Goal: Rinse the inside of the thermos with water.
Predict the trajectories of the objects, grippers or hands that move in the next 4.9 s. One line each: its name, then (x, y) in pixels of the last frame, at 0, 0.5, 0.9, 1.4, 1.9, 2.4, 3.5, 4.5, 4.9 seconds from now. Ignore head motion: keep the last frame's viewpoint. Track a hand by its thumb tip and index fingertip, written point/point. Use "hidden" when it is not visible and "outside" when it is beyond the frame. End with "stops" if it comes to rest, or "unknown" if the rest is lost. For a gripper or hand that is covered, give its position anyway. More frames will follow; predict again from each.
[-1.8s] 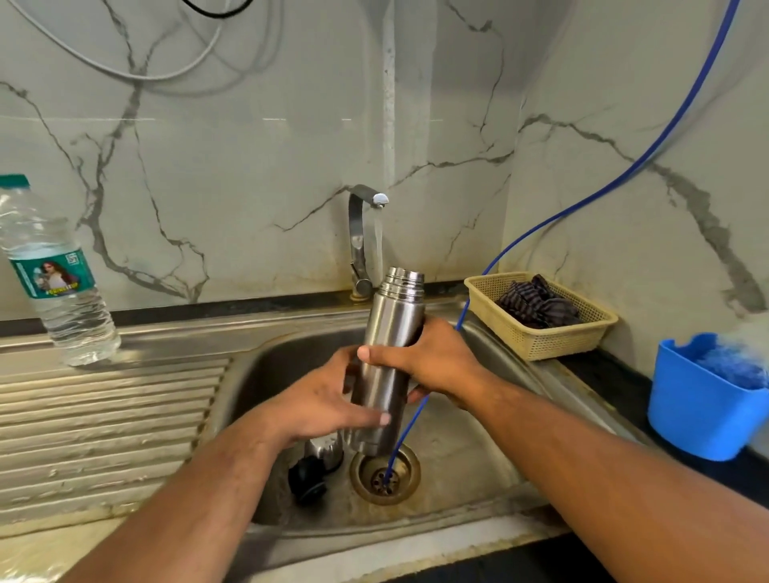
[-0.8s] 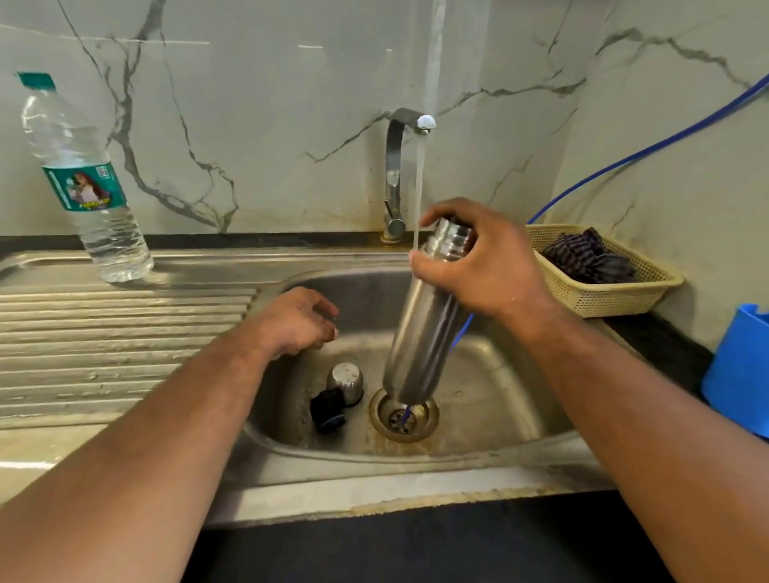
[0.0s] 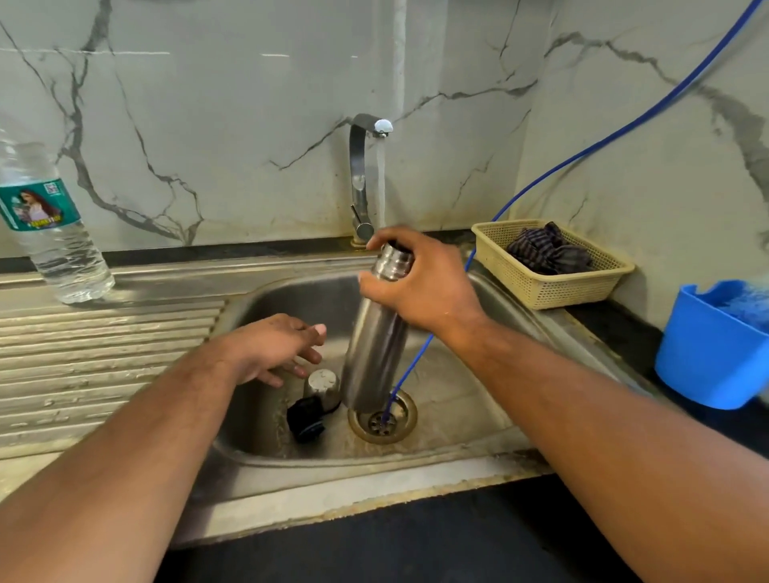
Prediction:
stainless steel thermos: (377, 332) (371, 298) (341, 316) (357, 285) (358, 290) (352, 291) (218, 202) (176, 220) (176, 220)
left hand: (324, 326)/(327, 344) (338, 303)/(326, 313) (339, 257)/(306, 232) (389, 260)/(345, 190) (390, 271)/(350, 238) (382, 270)/(337, 224) (179, 318)/(175, 293) (189, 300)/(180, 285) (213, 301)/(209, 287)
right hand: (359, 283)/(369, 250) (431, 242)/(434, 249) (382, 336)/(380, 360) (339, 345)/(350, 302) (331, 358)/(349, 320) (332, 329)/(347, 293) (186, 212)/(223, 186) (170, 223)/(222, 199) (279, 376)/(277, 360)

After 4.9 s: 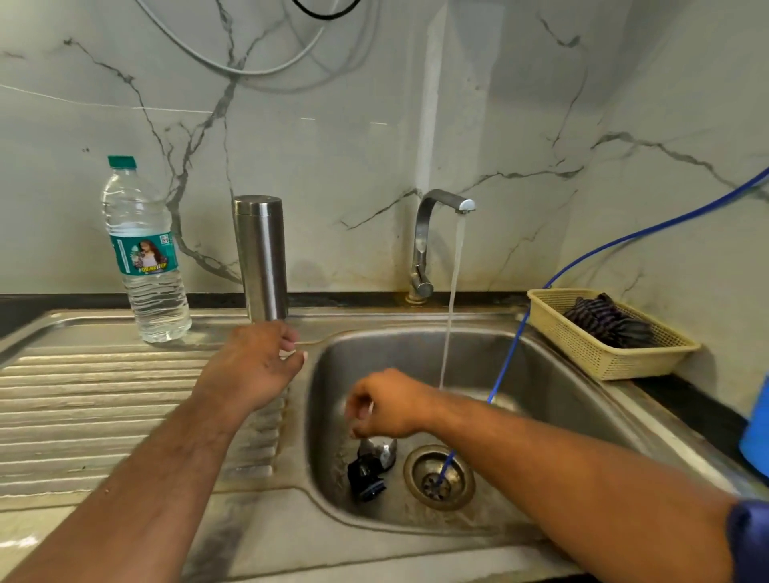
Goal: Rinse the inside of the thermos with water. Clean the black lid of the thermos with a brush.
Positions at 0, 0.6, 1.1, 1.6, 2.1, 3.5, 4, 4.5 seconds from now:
black thermos lid: (367, 478) (382, 496) (458, 363) (444, 382) (448, 355) (501, 392) (495, 390) (488, 382)
left hand: (303, 352)/(299, 338) (351, 370)/(349, 347) (371, 349)/(376, 331) (415, 304)/(426, 285) (412, 323)/(420, 289) (519, 391)/(514, 372) (515, 389)/(510, 371) (510, 381)/(501, 365)
right hand: (354, 431)/(349, 414) (399, 502)/(383, 478) (446, 367)/(460, 363) (449, 397)/(448, 371) (450, 374)/(444, 336) outside unknown

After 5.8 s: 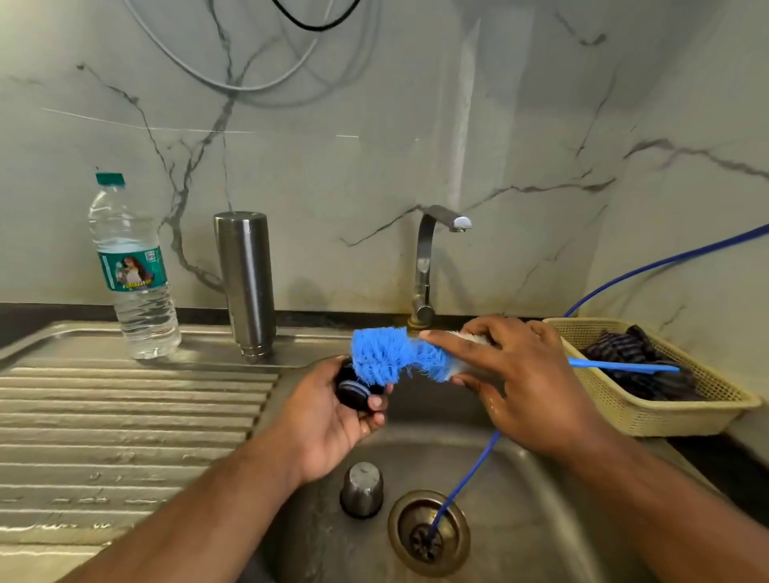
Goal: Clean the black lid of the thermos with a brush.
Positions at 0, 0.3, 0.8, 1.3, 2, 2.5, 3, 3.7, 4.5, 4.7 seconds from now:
black thermos lid: (354, 388) (352, 370) (368, 388) (366, 388) (364, 395) (371, 388) (373, 355) (358, 351) stops
blue bottle brush: (463, 356) (474, 348) (465, 346) (472, 342) (461, 347) (489, 336) (481, 340) (462, 369) (472, 362) (474, 361)
left hand: (352, 361)/(393, 364) (346, 348)/(382, 350) (357, 351)/(400, 354) (359, 347)/(403, 353) (356, 350)/(402, 367) (367, 357)/(406, 375) (353, 333)/(387, 330) (350, 327)/(384, 317) (344, 326)/(382, 319) (356, 323)/(384, 321)
right hand: (457, 375)/(432, 320) (473, 364)/(442, 315) (460, 361)/(423, 333) (472, 350)/(436, 327) (461, 365)/(420, 334) (488, 349)/(459, 311) (463, 358)/(444, 302) (434, 372)/(427, 304) (441, 369)/(437, 303) (446, 367)/(447, 296)

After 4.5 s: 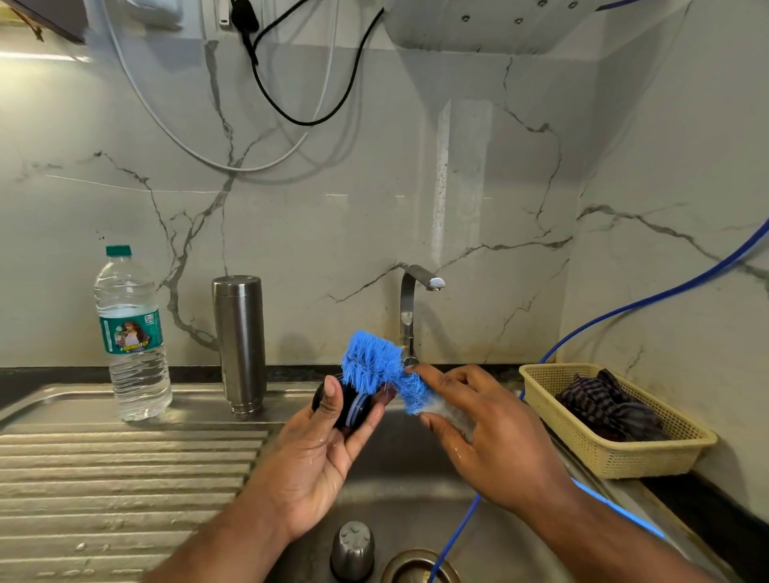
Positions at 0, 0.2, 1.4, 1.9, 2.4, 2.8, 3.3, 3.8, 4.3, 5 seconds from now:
black thermos lid: (344, 405) (345, 404) (350, 408) (361, 406) (345, 410) (358, 422) (359, 429) (346, 400) (348, 408) (360, 414)
blue bottle brush: (454, 411) (456, 410) (455, 418) (455, 416) (452, 418) (458, 415) (441, 431) (449, 417) (461, 408) (458, 408)
left hand: (332, 382)/(368, 374) (342, 380)/(369, 375) (356, 381)/(378, 390) (362, 408)/(379, 401) (379, 408)/(375, 405) (389, 438)/(376, 389) (395, 438)/(399, 423) (331, 379)/(368, 375) (336, 379)/(381, 385) (342, 393)/(380, 385)
right hand: (422, 420)/(416, 357) (427, 417)/(424, 350) (423, 420)/(418, 356) (425, 421)/(417, 360) (422, 425)/(413, 363) (425, 422)/(415, 365) (414, 443)/(396, 381) (419, 427)/(410, 363) (436, 417)/(426, 358) (430, 420)/(414, 365)

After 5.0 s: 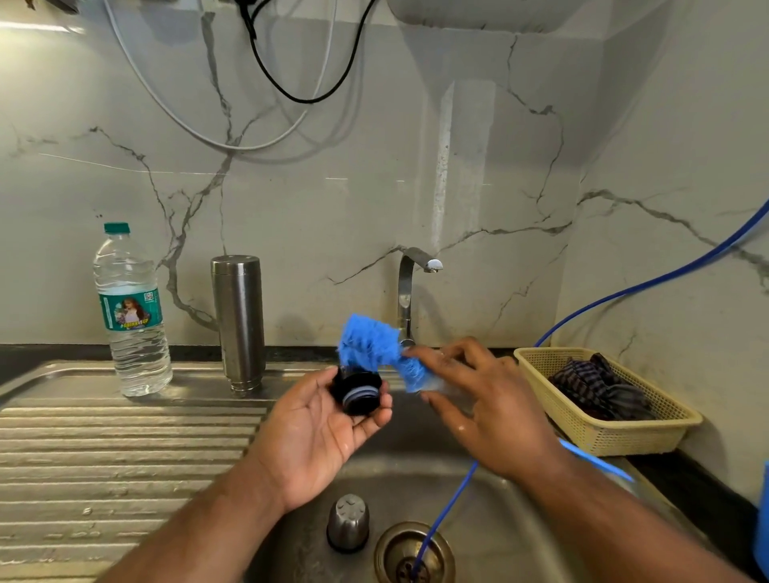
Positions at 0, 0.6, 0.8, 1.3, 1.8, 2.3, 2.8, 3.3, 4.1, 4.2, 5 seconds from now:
black thermos lid: (357, 389) (354, 384) (351, 386) (358, 381) (342, 388) (345, 387) (346, 384) (339, 378) (342, 381) (338, 382) (338, 390)
blue bottle brush: (452, 385) (438, 394) (438, 399) (440, 395) (442, 394) (443, 391) (451, 391) (450, 388) (442, 392) (435, 392) (430, 404)
left hand: (339, 369)/(377, 363) (353, 372)/(366, 357) (356, 360)/(369, 357) (356, 367)/(367, 358) (339, 343)/(368, 359) (360, 369)/(367, 367) (371, 383)/(370, 375) (326, 356)/(368, 355) (338, 348)/(372, 357) (339, 339)/(365, 354) (319, 343)/(362, 361)
right hand: (425, 396)/(410, 343) (409, 403)/(405, 337) (412, 402)/(407, 337) (416, 398)/(411, 334) (414, 400)/(409, 337) (417, 398)/(408, 336) (423, 397)/(419, 332) (420, 395)/(415, 333) (414, 401)/(407, 338) (409, 402)/(402, 339) (405, 411)/(397, 346)

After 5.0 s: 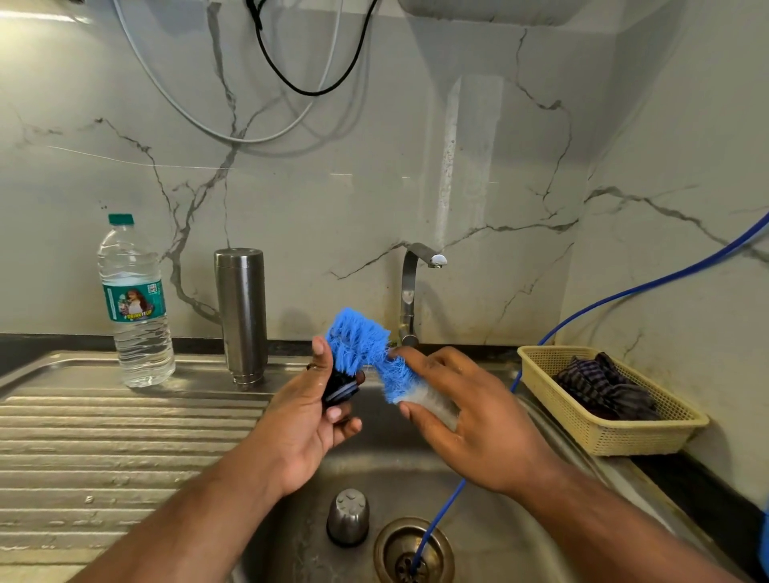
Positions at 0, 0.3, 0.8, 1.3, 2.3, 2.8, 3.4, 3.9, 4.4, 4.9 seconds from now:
black thermos lid: (340, 385) (353, 372) (335, 375) (329, 374) (342, 404) (340, 377) (349, 385) (343, 385) (337, 374) (334, 389)
blue bottle brush: (433, 400) (443, 389) (434, 393) (434, 395) (419, 418) (442, 388) (446, 391) (442, 399) (450, 390) (446, 404)
left hand: (321, 337)/(364, 355) (348, 350)/(375, 359) (306, 329)/(359, 350) (319, 343)/(355, 346) (341, 371)/(358, 373) (318, 343)/(360, 361) (328, 353)/(364, 372) (321, 351)/(360, 368) (312, 345)/(356, 362) (387, 400)/(367, 368)
right hand: (406, 407)/(400, 341) (416, 395)/(413, 332) (404, 399)/(401, 336) (410, 406)/(400, 341) (400, 424)/(378, 367) (416, 399)/(403, 340) (419, 399)/(404, 340) (417, 403)/(400, 347) (426, 398)/(410, 344) (426, 415)/(404, 357)

